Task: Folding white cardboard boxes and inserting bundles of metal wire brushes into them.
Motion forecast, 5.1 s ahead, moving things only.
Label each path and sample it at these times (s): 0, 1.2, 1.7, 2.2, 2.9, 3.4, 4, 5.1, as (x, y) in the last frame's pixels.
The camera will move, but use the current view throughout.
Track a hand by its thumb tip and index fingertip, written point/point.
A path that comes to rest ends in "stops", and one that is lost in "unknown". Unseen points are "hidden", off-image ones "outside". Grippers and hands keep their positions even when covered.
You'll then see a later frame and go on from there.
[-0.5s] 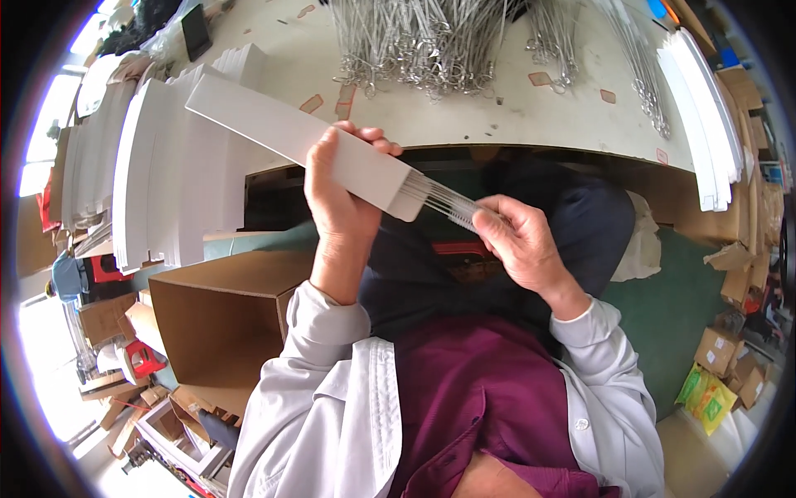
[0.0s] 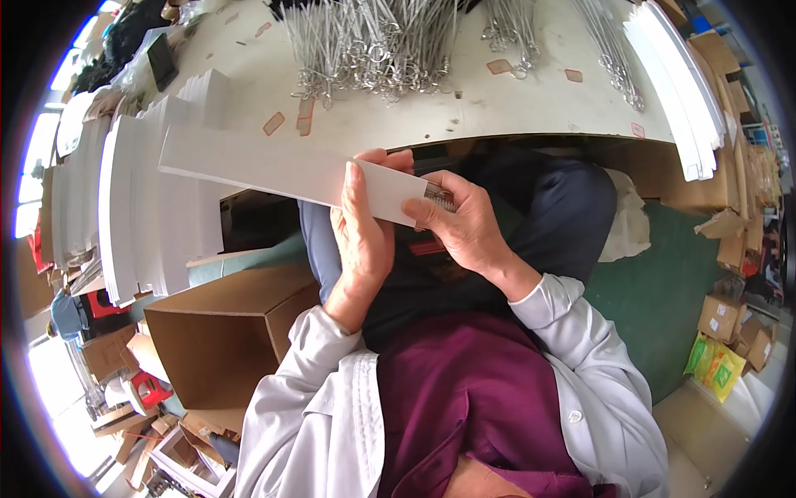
long white cardboard box: (302, 173) (407, 234) (422, 242) (423, 240) (418, 241) (419, 242) (417, 241) (404, 244)
left hand: (353, 168)/(383, 159) (414, 257)/(391, 212) (431, 263)/(415, 204) (433, 259)/(424, 203) (425, 253)/(411, 211) (429, 252)/(412, 214) (426, 252)/(409, 213) (414, 257)/(395, 220)
right hand: (405, 205)/(409, 194) (429, 236)/(426, 200) (454, 227)/(431, 215) (449, 227)/(442, 197) (425, 223)/(430, 223) (431, 216)/(435, 226) (426, 215)/(422, 218) (402, 252)/(401, 210)

